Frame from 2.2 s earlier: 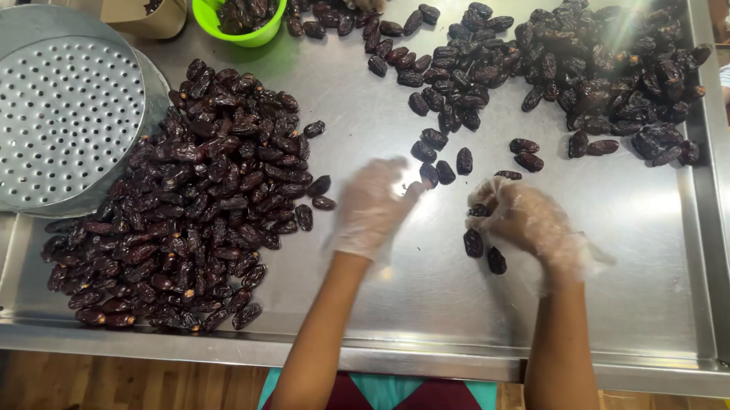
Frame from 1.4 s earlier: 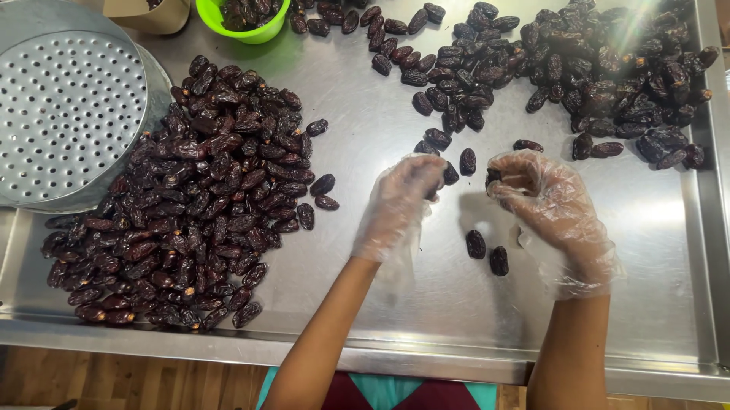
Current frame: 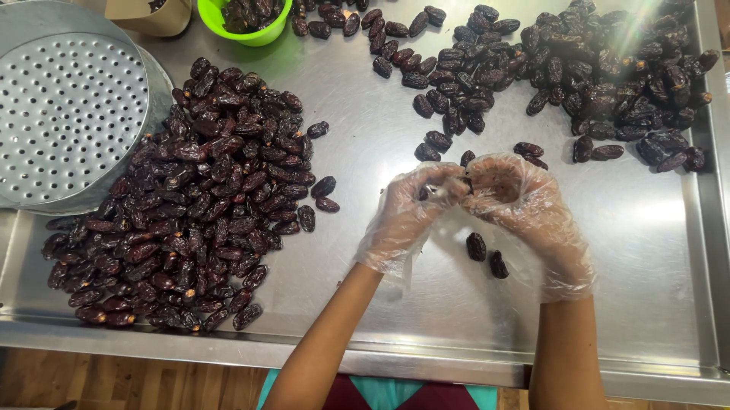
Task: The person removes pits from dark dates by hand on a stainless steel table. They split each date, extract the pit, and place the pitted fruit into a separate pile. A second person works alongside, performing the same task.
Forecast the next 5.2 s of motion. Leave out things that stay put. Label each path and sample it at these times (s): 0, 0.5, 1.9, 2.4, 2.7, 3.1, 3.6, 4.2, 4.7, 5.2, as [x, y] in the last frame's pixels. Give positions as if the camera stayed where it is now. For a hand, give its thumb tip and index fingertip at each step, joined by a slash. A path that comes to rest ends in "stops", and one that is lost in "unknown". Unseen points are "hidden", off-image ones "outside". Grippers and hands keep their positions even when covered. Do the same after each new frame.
dark date: [498, 264] [498, 264] [498, 264] [498, 264] [498, 264] [498, 264] [498, 264] [505, 240] [502, 234] [443, 177]
dark date: [465, 186] [448, 177] [436, 180] [427, 209] hidden hidden hidden hidden hidden hidden
dark date: hidden hidden [497, 193] [500, 183] [500, 182] [504, 180] [513, 166] [519, 161] [534, 168] [471, 230]
left hand: [471, 189]/[464, 171] [439, 174]/[440, 165] [421, 177]/[428, 171] [447, 183]/[440, 185] [467, 210]/[458, 199] [492, 244]/[485, 228] [491, 246]/[489, 238] [441, 227]/[471, 230] [492, 229]/[476, 224] [435, 158]/[451, 178]
right hand: [456, 199]/[465, 170] [471, 185]/[489, 160] [515, 173]/[492, 172] [509, 190]/[502, 164] [511, 191]/[505, 164] [506, 193]/[506, 166] [535, 155]/[513, 159] [537, 162]/[519, 154] [547, 160]/[533, 161] [462, 250]/[470, 231]

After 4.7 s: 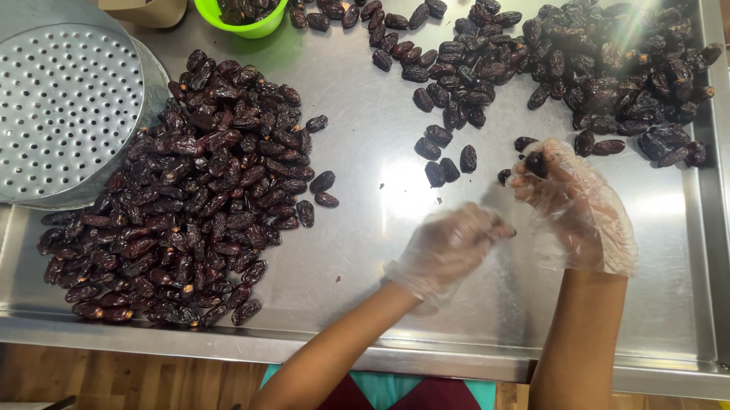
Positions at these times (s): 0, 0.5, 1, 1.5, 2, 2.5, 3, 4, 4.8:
dark date: [503, 231] [444, 174] [428, 190] hidden hidden hidden hidden hidden hidden
dark date: [536, 164] [472, 227] [484, 183] [470, 183] [467, 173] [464, 178] [447, 180] hidden hidden
left hand: [493, 226]/[477, 221] [437, 154]/[452, 174] [427, 157]/[448, 174] [476, 183]/[473, 161] [475, 183]/[469, 150] [468, 179]/[471, 153] [477, 176]/[471, 155] [419, 150]/[450, 172] [418, 158]/[444, 173]
right hand: [550, 156]/[535, 157] [463, 246]/[471, 228] [480, 197]/[494, 179] [470, 195]/[465, 175] [478, 184]/[474, 171] [473, 180]/[472, 179] [466, 188]/[465, 182] [480, 198]/[472, 156] [483, 185]/[476, 160]

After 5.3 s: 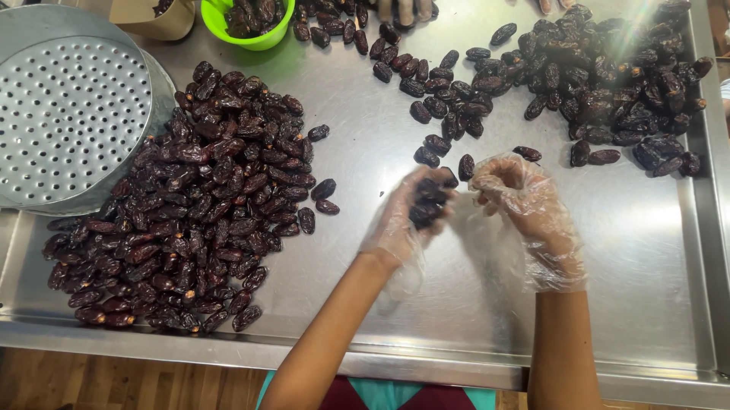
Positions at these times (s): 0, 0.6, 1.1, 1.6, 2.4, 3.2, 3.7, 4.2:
dark date: [465, 167] [465, 167] [467, 172] [500, 145] [518, 170] hidden hidden hidden
dark date: [427, 157] [427, 157] hidden hidden [419, 162] [400, 186] hidden hidden
dark date: hidden [504, 180] hidden hidden [523, 192] hidden hidden hidden
left hand: [424, 166]/[442, 175] [252, 133]/[210, 118] [403, 178]/[429, 139] [417, 176]/[420, 166] [412, 148]/[421, 152] [405, 149]/[401, 176] [447, 163]/[443, 154] [442, 167]/[442, 159]
right hand: [475, 180]/[480, 173] [528, 159]/[521, 156] [470, 185]/[471, 165] [496, 161]/[503, 134] [518, 166]/[515, 161] [473, 154]/[479, 145] [488, 165]/[476, 154] [512, 175]/[502, 170]

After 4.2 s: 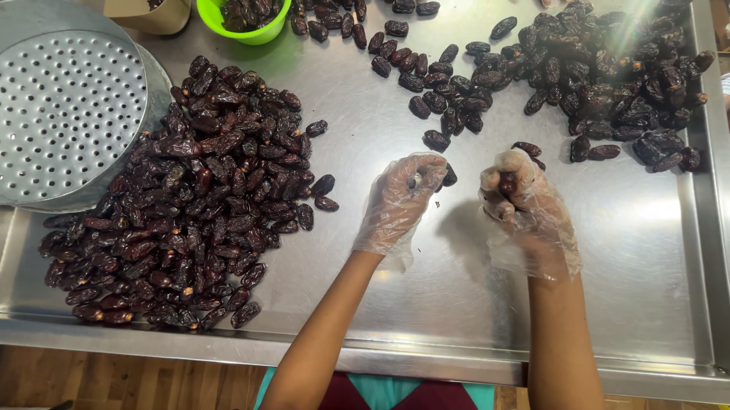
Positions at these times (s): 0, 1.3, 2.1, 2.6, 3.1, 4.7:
dark date: hidden [425, 163] [437, 167] [434, 169] [396, 146] hidden
dark date: [449, 175] [449, 175] [449, 175] [449, 175] [442, 193] hidden
left hand: [445, 168]/[444, 159] [433, 168]/[429, 152] [442, 173]/[436, 159] [439, 173]/[439, 163] [387, 140]/[397, 132] [248, 132]/[223, 123]
right hand: [514, 176]/[504, 171] [479, 178]/[471, 172] [514, 190]/[469, 175] [437, 220]/[442, 205] [429, 211]/[430, 187] [661, 164]/[674, 155]

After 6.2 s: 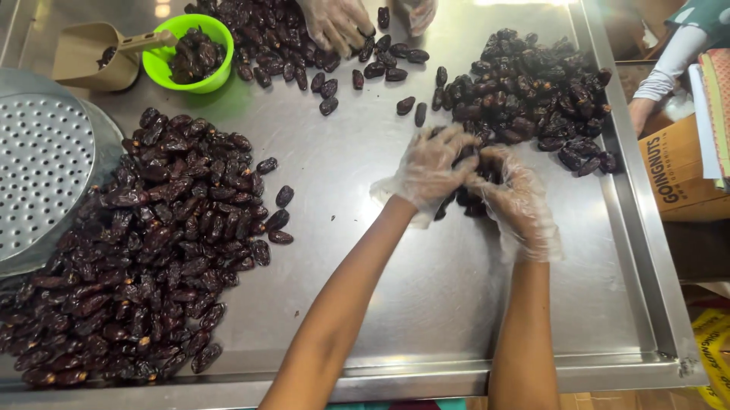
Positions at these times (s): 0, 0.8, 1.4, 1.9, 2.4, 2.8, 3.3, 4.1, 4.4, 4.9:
bunch of dark dates: [470, 182] [437, 241] [418, 253] stops
dark date: hidden hidden [445, 192] [421, 209] [400, 200] [381, 194] hidden hidden hidden hidden
dark date with pale tip: hidden hidden hidden hidden hidden hidden hidden [404, 222] [402, 211] [383, 195]
dark date: hidden hidden hidden hidden hidden [437, 191] [437, 191] [437, 191] [445, 195] [451, 183]
left hand: [478, 162]/[477, 145] [419, 226]/[424, 217] [387, 194]/[392, 192] [418, 215]/[416, 195] [390, 200]/[399, 183] [378, 203]/[390, 180] [364, 186]/[375, 195] [409, 230]/[407, 220] [408, 217]/[409, 195] [389, 199]/[391, 178]
right hand: [464, 168]/[474, 151] [450, 219]/[442, 190] [446, 202]/[452, 185] [412, 207]/[420, 188] [436, 208]/[443, 189] [478, 194]/[484, 180] [457, 197]/[469, 187] [460, 199]/[447, 186] [437, 210]/[429, 193] [447, 190]/[451, 171]

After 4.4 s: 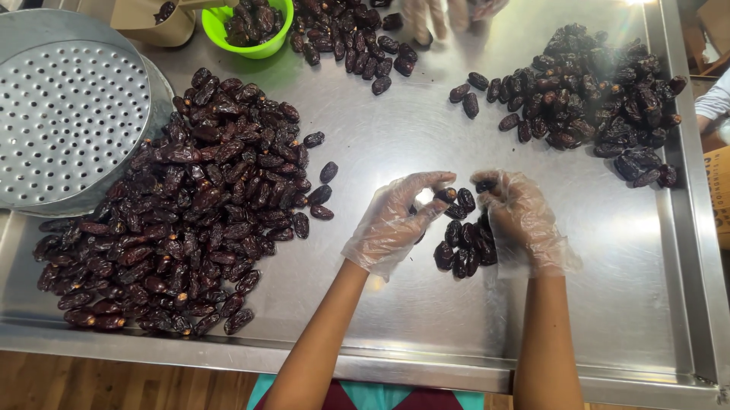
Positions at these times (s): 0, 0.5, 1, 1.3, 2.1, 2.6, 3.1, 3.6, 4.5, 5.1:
dark date with pale tip: [446, 195] [427, 177] [406, 170] [413, 176] [411, 175] hidden hidden hidden hidden hidden
dark date: [485, 184] [499, 171] [510, 182] [507, 179] [508, 174] hidden hidden hidden hidden hidden
dark date: [421, 241] [421, 241] [421, 241] [421, 241] [421, 241] [421, 241] [417, 222] [430, 189] [441, 189] [438, 186]
left hand: [452, 201]/[453, 180] [435, 181]/[437, 161] [398, 159]/[416, 152] [405, 169]/[423, 164] [407, 163]/[421, 160] [417, 174]/[421, 186] [424, 241]/[418, 217] [434, 203]/[428, 182] [453, 190]/[444, 165] [449, 195]/[439, 170]
right hand: [472, 199]/[465, 182] [490, 178]/[495, 160] [508, 191]/[514, 170] [523, 169]/[509, 167] [518, 198]/[517, 161] [475, 208]/[491, 202] [470, 211]/[484, 216] [479, 198]/[494, 204] [487, 204]/[493, 167] [499, 192]/[498, 170]

